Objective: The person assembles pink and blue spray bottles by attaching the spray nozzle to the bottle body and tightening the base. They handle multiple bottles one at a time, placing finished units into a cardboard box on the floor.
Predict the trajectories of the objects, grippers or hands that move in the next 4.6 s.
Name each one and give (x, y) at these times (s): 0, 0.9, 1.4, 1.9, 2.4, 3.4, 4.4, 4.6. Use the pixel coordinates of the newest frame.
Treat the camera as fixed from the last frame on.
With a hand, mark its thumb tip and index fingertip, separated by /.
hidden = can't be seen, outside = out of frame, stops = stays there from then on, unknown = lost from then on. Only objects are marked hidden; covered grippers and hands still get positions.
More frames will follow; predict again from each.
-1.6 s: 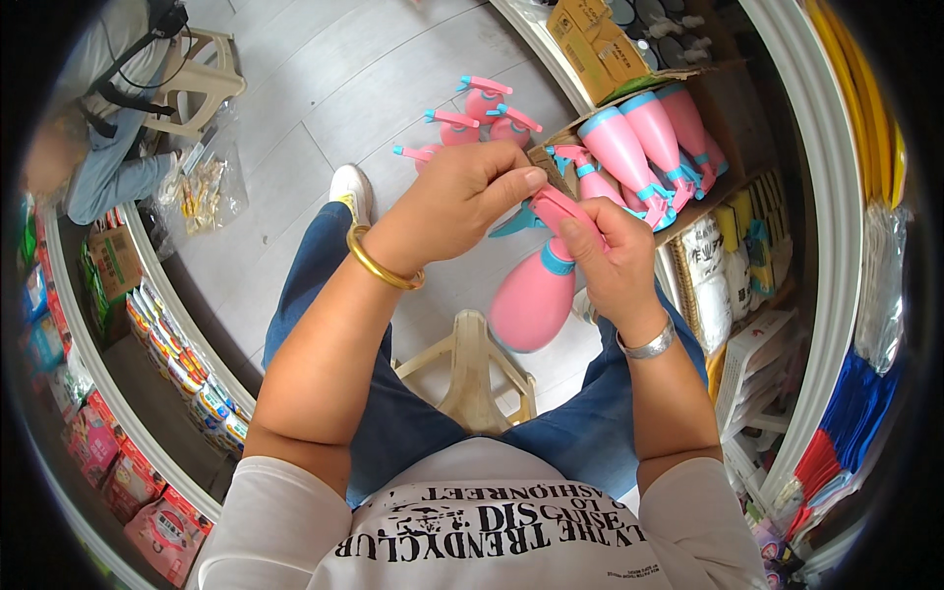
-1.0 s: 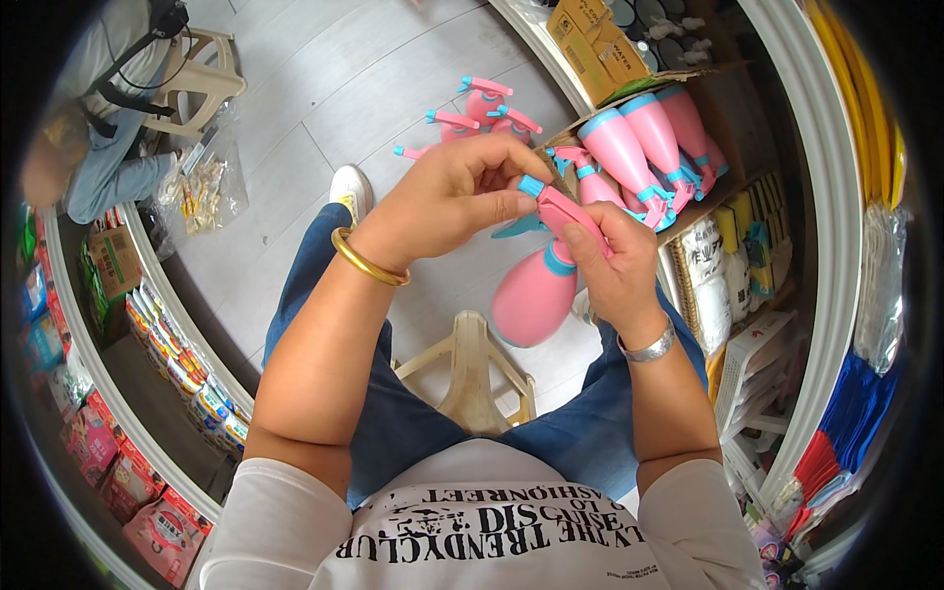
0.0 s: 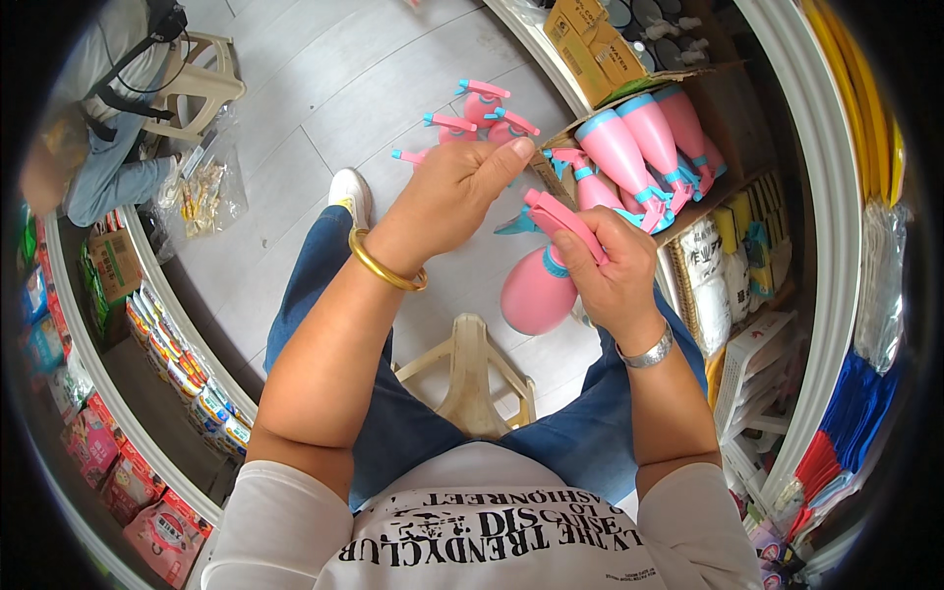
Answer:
pink and blue spray bottle: (547, 273) (549, 272) (551, 273) (550, 272) (552, 274) (544, 277) (529, 274) (621, 198)
small blue nozzle cap: (524, 181) (537, 186) (545, 186) (540, 186) (540, 186) (540, 186) (542, 191) (724, 155)
left hand: (531, 145)/(489, 201) (537, 207)/(553, 183) (537, 194)/(541, 184) (552, 188)/(549, 181) (538, 189)/(531, 191) (546, 201)/(543, 192) (536, 192)/(534, 171) (518, 150)/(513, 120)
right hand: (553, 234)/(566, 233) (563, 229)/(573, 231) (563, 232)/(575, 233) (563, 232)/(574, 231) (559, 234)/(572, 234) (561, 233)/(568, 235) (573, 227)/(568, 227) (695, 198)/(688, 185)

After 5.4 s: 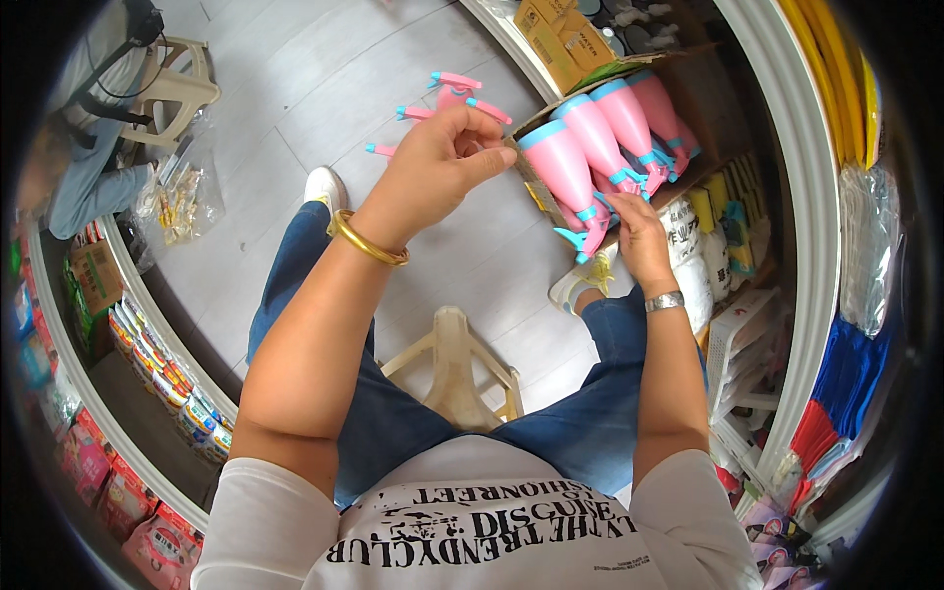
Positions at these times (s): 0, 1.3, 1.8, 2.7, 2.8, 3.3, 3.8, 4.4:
pink and blue spray bottle: (565, 177) (561, 160) (565, 161) (562, 160) (561, 160) (560, 146) (557, 131) (557, 131)
pink and blue spray bottle: (488, 114) (488, 114) (488, 114) (488, 114) (488, 114) (488, 114) (444, 113) (436, 186)
small blue nozzle cap: (583, 257) hidden (623, 223) hidden hidden hidden hidden hidden
left hand: (510, 154)/(500, 143) (516, 165)/(503, 156) (510, 160)/(501, 153) (515, 166)/(499, 157) (512, 162)/(499, 154) (394, 74)/(395, 60) (331, 82)/(330, 62) (371, 98)/(373, 79)
right hand: (626, 219)/(612, 197) (579, 226)/(596, 189) (611, 218)/(613, 199) (603, 203)/(622, 187) (598, 203)/(622, 182) (562, 201)/(593, 157) (480, 124)/(487, 95) (484, 170)/(495, 173)

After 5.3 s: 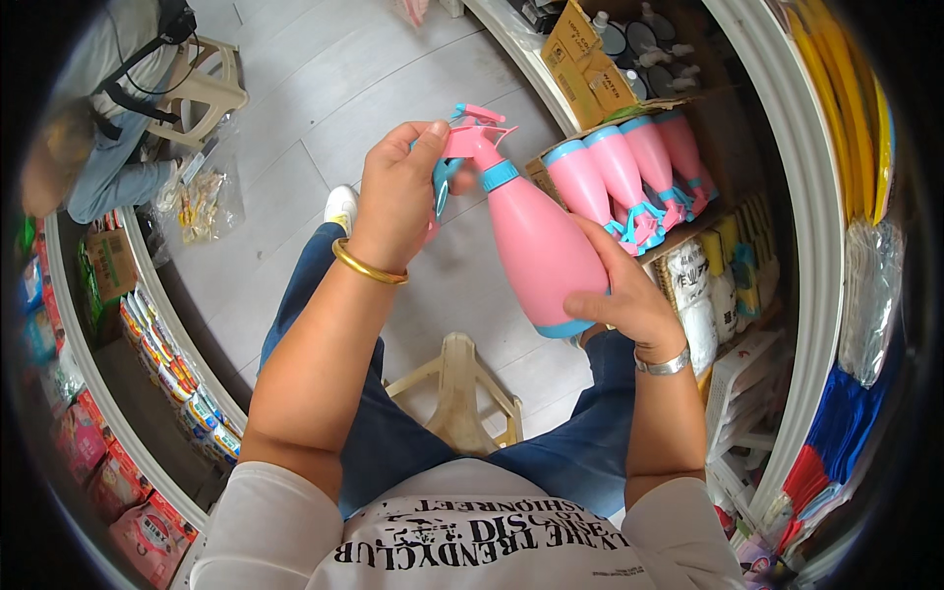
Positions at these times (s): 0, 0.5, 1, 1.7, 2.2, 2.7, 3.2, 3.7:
pink and blue spray bottle: (537, 239) (559, 211) (472, 220) (375, 177) (353, 181) (379, 181) (601, 272) (587, 267)
left hand: (442, 125)/(459, 134) (474, 130)/(510, 123) (484, 143)/(540, 125) (402, 98)/(467, 92) (395, 100)/(466, 110) (414, 100)/(478, 130) (518, 183)/(549, 218) (502, 173)/(548, 214)
right hand: (559, 300)/(560, 223) (572, 300)/(576, 207) (626, 278)/(538, 232) (563, 250)/(530, 204) (521, 256)/(586, 192) (521, 272)/(557, 189) (576, 219)/(591, 196) (577, 208)/(584, 208)

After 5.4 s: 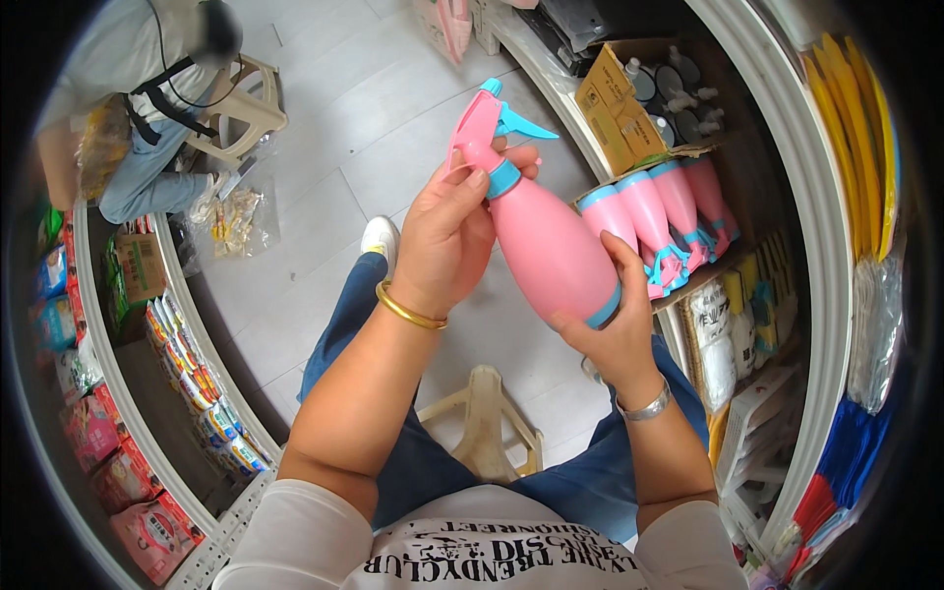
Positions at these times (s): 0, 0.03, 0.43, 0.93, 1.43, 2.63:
left hand: (479, 163)/(510, 147) (481, 163)/(507, 144) (458, 148)/(493, 160) (453, 152)/(499, 149) (460, 166)/(513, 158) (481, 165)/(522, 160)
right hand: (552, 316)/(605, 233) (554, 316)/(605, 232) (572, 296)/(606, 235) (564, 306)/(618, 230) (591, 320)/(589, 236) (641, 263)/(564, 267)

